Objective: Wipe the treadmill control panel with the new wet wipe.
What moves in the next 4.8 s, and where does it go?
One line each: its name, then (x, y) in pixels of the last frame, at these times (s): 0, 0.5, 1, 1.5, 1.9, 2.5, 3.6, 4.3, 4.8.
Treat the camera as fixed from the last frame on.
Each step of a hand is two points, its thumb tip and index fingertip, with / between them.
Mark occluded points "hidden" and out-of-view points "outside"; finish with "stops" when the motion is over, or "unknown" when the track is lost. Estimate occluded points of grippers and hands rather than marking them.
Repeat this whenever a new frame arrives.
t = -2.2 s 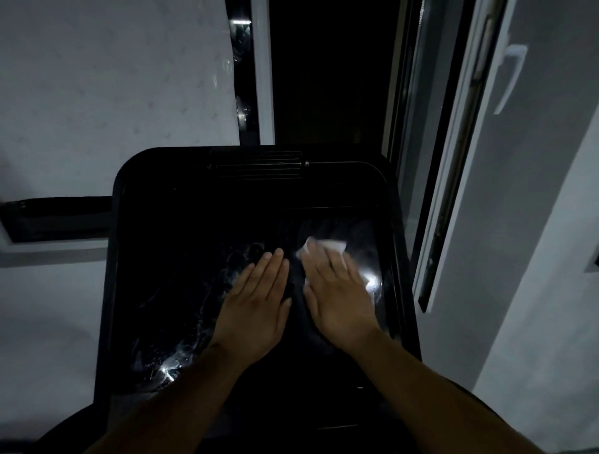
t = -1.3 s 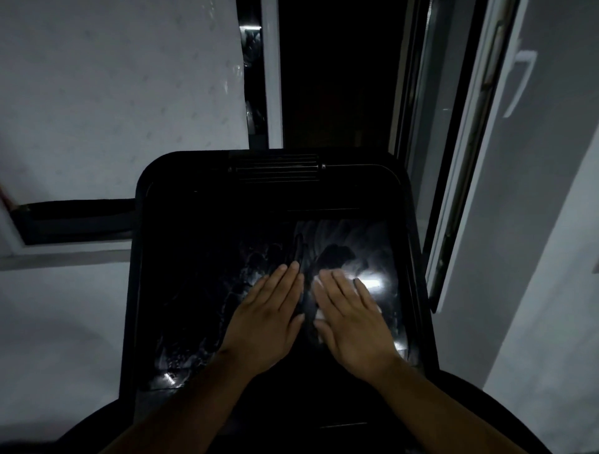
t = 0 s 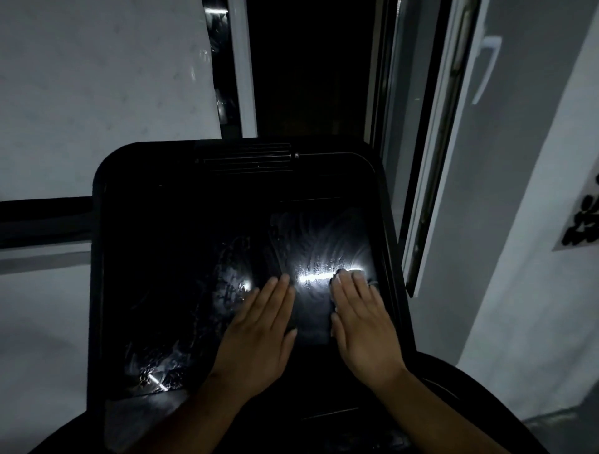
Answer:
white wet wipe: (352, 288) (356, 356) (348, 363) (335, 414) outside (365, 443) outside outside outside
left hand: (292, 327)/(285, 286) (292, 394)/(290, 348) (291, 417)/(288, 368) outside/(267, 405) outside/(284, 438) outside/(317, 453) outside outside outside
right hand: (338, 311)/(339, 278) (335, 385)/(333, 345) (321, 396)/(323, 351) (333, 441)/(320, 395) outside/(323, 445) outside outside outside outside

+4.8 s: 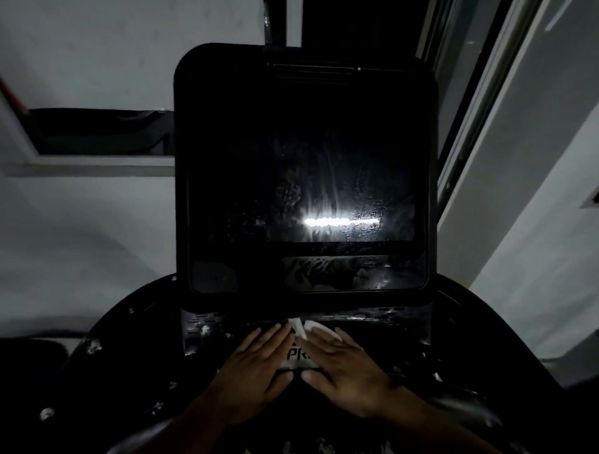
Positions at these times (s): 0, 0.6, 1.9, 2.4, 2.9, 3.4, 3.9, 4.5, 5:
white wet wipe: (313, 332) (273, 336) (193, 343) (212, 338) (188, 335) (210, 349) (198, 364) (217, 375) (213, 387)
left hand: (289, 375)/(288, 341) (267, 367)/(261, 331) (218, 392)/(205, 343) (241, 389)/(225, 339) (220, 385)/(206, 337) (241, 408)/(228, 348) (223, 409)/(215, 364) (236, 421)/(240, 376) (189, 437)/(190, 391)
right hand: (307, 373)/(296, 332) (261, 372)/(265, 316) (266, 381)/(263, 333) (267, 383)/(266, 334) (268, 383)/(266, 335) (266, 382)/(268, 335) (265, 388)/(264, 331) (235, 415)/(215, 375) (232, 418)/(213, 387)

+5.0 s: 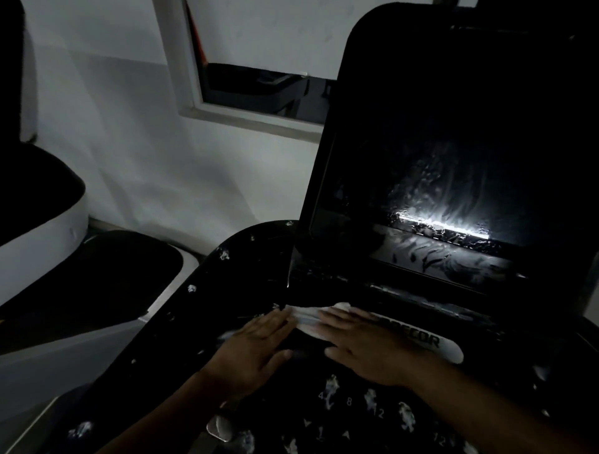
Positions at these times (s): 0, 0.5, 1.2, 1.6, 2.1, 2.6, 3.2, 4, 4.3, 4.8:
white wet wipe: (314, 319) (317, 317) (289, 324) (278, 318) (261, 321) (284, 323) (265, 322) (248, 324) (256, 336) (279, 319)
left hand: (289, 348)/(291, 315) (265, 358)/(268, 324) (262, 360)/(261, 322) (244, 358)/(239, 326) (235, 362)/(235, 322) (236, 360)/(237, 325) (231, 363)/(236, 322) (225, 375)/(217, 347) (224, 378)/(215, 352) (253, 365)/(246, 322)
right hand: (329, 349)/(310, 321) (328, 341)/(320, 312) (304, 344)/(295, 323) (283, 325)/(269, 304) (267, 336)/(250, 319) (295, 330)/(280, 317) (268, 321)/(259, 318) (241, 339)/(235, 309) (261, 365)/(249, 336) (270, 331)/(278, 323)

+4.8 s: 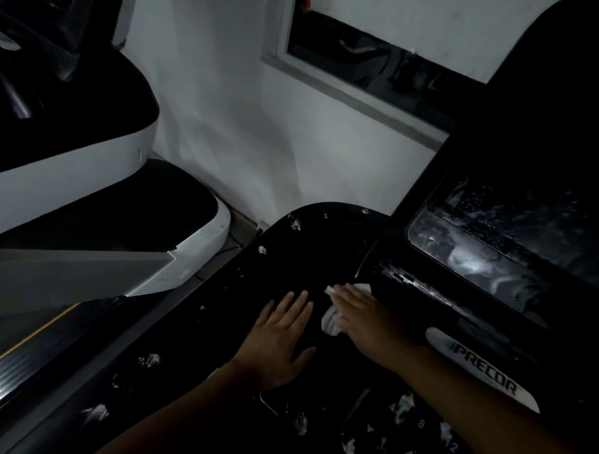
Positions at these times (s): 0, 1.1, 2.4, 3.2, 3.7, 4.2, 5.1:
white wet wipe: (342, 308) (431, 349) (503, 394) (536, 408) outside outside outside
left hand: (314, 347)/(310, 301) (347, 370)/(384, 327) (436, 353)/(441, 329) (482, 396)/(483, 377) (533, 424)/(540, 399) (522, 427)/(522, 413) (526, 430)/(532, 414)
right hand: (334, 318)/(336, 311) (428, 362)/(412, 329) (495, 413)/(484, 367) (538, 419)/(521, 383) outside/(555, 423) outside/(560, 433) outside/(553, 452)

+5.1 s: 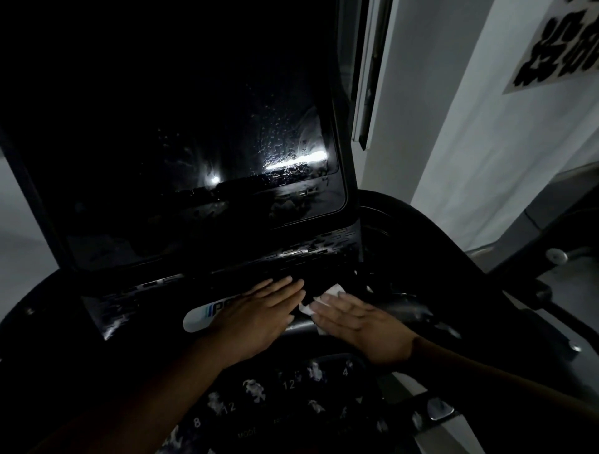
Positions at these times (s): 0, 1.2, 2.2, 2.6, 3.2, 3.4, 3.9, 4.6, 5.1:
white wet wipe: (325, 305) (353, 276) (375, 296) (399, 305) (407, 318) (418, 312) (429, 318) (379, 289) (374, 300)
left hand: (290, 314)/(297, 292) (312, 305)/(321, 276) (345, 306)/(348, 285) (370, 306)/(376, 281) (380, 318)/(395, 297) (385, 314)/(405, 291) (384, 311)/(401, 288) (338, 308)/(339, 290) (329, 311)/(336, 280)
right hand: (341, 333)/(316, 306) (350, 283)/(351, 270) (363, 311)/(374, 286) (386, 324)/(404, 296) (387, 327)/(414, 304) (391, 309)/(413, 296) (402, 305)/(429, 301) (369, 312)/(361, 282) (379, 318)/(366, 284)

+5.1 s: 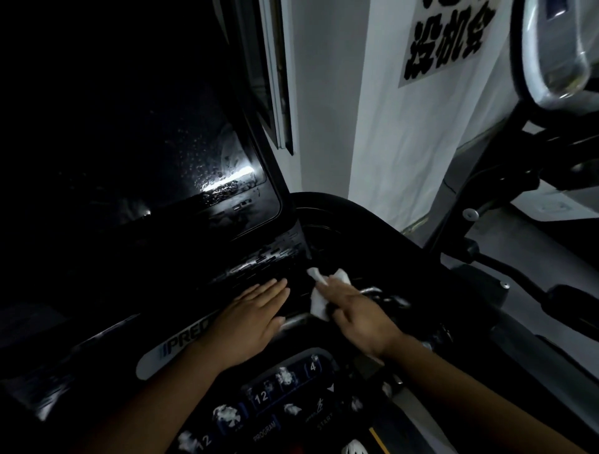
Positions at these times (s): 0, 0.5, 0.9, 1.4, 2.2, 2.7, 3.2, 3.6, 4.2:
white wet wipe: (327, 291) (302, 308) (304, 350) (301, 388) (336, 382) (325, 402) (279, 405) (253, 408) (208, 431)
left hand: (285, 314)/(288, 282) (272, 320)/(275, 286) (265, 382)/(267, 322) outside/(226, 410) outside/(279, 420) outside/(274, 417) outside/(248, 439) outside/(228, 450) outside
right hand: (334, 307)/(316, 278) (315, 324)/(294, 288) (331, 393)/(305, 331) outside/(278, 398) outside/(313, 402) outside/(304, 423) outside/(261, 405) outside/(234, 411) outside/(182, 433)

